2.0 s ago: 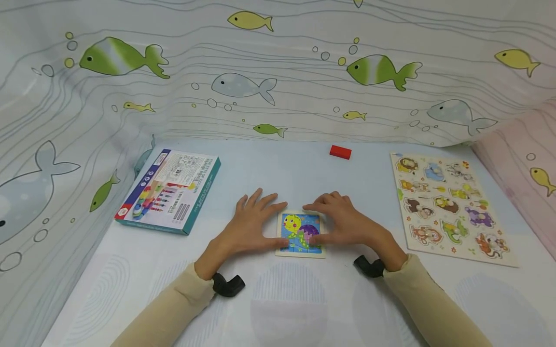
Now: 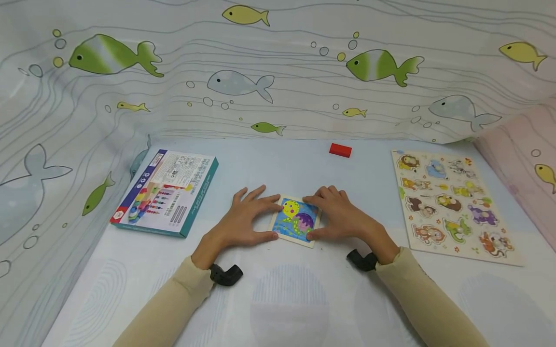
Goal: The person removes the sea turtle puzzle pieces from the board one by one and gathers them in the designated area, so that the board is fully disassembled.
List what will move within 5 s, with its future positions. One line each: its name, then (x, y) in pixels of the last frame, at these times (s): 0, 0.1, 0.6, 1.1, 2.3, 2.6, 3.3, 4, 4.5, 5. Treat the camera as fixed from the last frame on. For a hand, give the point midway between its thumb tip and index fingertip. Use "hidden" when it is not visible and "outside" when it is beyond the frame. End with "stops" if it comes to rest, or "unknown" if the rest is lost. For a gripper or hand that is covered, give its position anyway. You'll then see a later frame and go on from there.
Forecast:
right hand: (300, 220) (300, 220) (299, 221) (301, 215) (291, 209) (291, 208) (291, 208) (287, 203) stops

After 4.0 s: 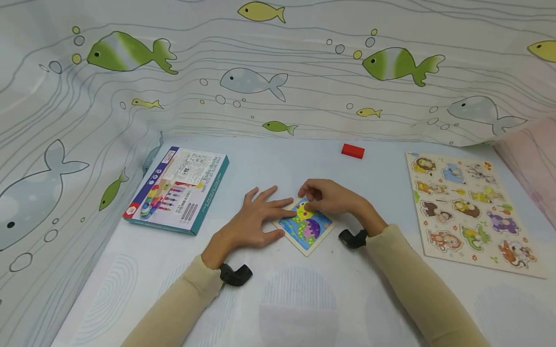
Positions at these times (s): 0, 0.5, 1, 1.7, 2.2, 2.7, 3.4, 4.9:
yellow and blue corner jigsaw piece: (304, 207) (304, 206) (306, 201) (306, 183) (307, 183) (306, 177) (297, 169) (293, 163)
right hand: (297, 204) (298, 207) (301, 204) (301, 183) (300, 184) (300, 179) (293, 168) (310, 205)

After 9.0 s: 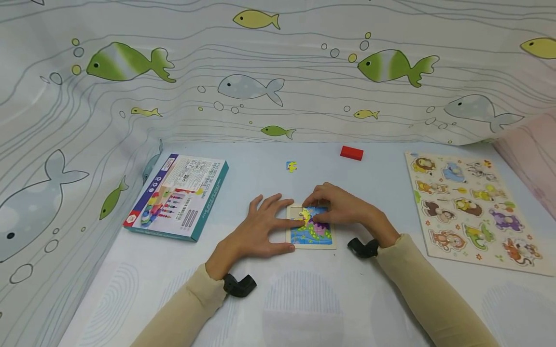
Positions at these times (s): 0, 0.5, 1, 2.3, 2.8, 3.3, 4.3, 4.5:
blue and yellow edge jigsaw piece: (308, 213) (308, 211) (309, 206) (315, 175) (310, 169) (309, 168) hidden hidden
right hand: (303, 216) (302, 213) (303, 208) (311, 176) (307, 170) (306, 168) (287, 166) (289, 165)

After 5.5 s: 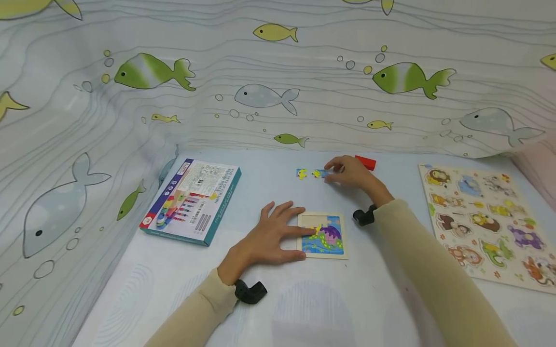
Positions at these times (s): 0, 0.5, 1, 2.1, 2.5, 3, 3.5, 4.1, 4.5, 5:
right hand: (321, 175) (338, 199) (334, 216) (328, 227) (329, 228) (328, 228) (327, 222) stops

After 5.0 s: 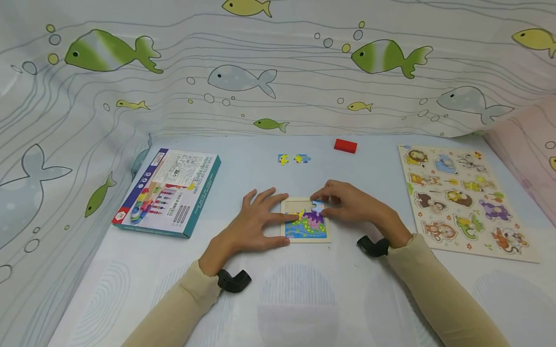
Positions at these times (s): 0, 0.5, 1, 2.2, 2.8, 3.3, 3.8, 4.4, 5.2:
blue and purple corner jigsaw piece: (318, 206) (318, 205) (329, 194) (325, 166) (321, 161) stops
right hand: (311, 209) (312, 206) (324, 195) (320, 165) (318, 161) (317, 160) (320, 163) (309, 207) (292, 223)

